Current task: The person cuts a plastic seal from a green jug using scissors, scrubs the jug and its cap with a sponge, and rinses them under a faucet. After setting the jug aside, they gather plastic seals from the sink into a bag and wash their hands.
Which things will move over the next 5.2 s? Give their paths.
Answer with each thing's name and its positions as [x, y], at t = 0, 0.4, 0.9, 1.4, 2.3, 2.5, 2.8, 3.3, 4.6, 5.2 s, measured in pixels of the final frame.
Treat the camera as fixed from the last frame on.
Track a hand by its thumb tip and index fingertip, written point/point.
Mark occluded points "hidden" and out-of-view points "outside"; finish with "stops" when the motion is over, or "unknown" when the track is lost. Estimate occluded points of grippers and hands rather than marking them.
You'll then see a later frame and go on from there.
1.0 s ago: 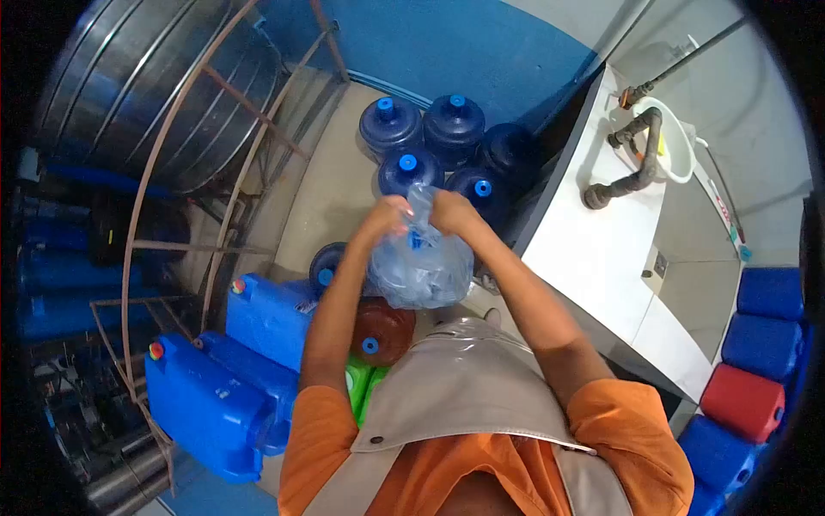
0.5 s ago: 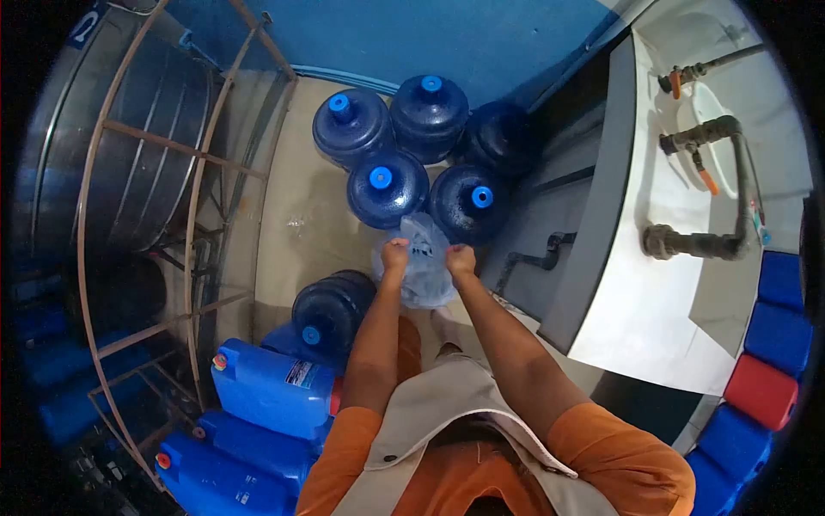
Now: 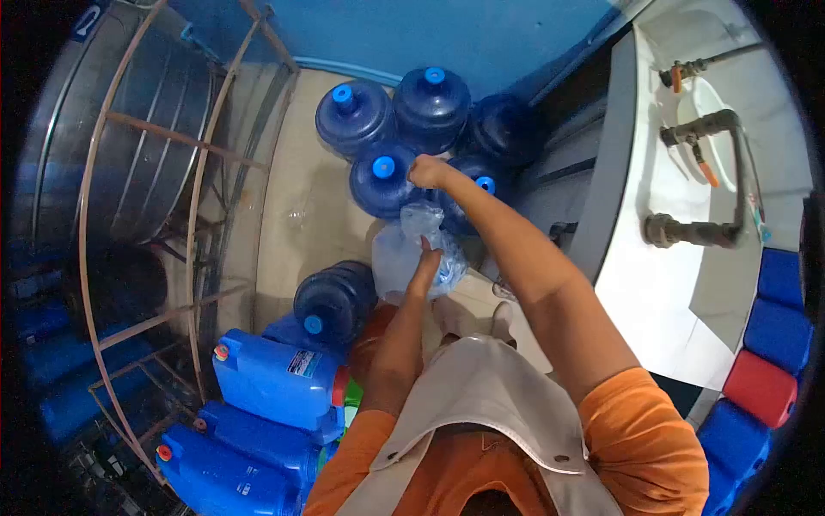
clear plastic bag of seals: [434, 252] [454, 275] hidden hidden hidden hidden hidden hidden hidden hidden
left hand: [437, 246]/[425, 233] [445, 196]/[445, 190] [684, 73]/[677, 79] [713, 70]/[703, 70] [786, 194]/[787, 199] [779, 233]/[781, 246] [745, 204]/[751, 213] [760, 187]/[762, 183] [772, 265]/[772, 279] [769, 203]/[767, 200]
right hand: [407, 178]/[412, 175] [647, 242]/[595, 182] [777, 219]/[771, 220] [782, 208]/[777, 205] [783, 187]/[784, 189] [763, 184]/[762, 184] [751, 211]/[749, 214] [788, 215]/[785, 216] [747, 199]/[747, 203] [783, 204]/[780, 205]

